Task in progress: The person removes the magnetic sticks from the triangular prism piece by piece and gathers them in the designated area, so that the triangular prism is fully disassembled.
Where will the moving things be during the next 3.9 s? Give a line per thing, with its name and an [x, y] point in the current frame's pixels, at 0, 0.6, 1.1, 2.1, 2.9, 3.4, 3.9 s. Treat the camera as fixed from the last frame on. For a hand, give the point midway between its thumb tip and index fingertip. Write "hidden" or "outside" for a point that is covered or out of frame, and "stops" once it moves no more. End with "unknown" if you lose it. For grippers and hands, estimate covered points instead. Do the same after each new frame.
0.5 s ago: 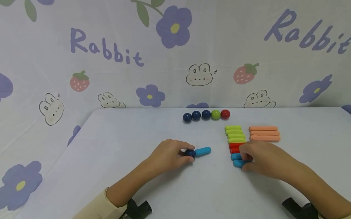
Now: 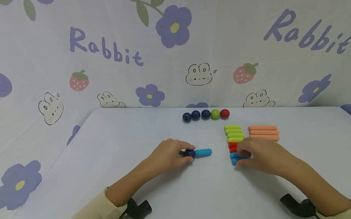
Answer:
light blue magnetic stick: [203, 153] [202, 155] [207, 160] [238, 167] stops
dark blue magnetic ball: [190, 155] [190, 155] [190, 155] [190, 154] [190, 155] [186, 157] [182, 115]
left hand: [195, 151] [195, 152] [194, 151] [195, 151] [194, 149] [180, 141] unknown
right hand: [235, 158] [202, 153] [205, 159] [237, 166] [205, 153] [187, 154] [182, 117]

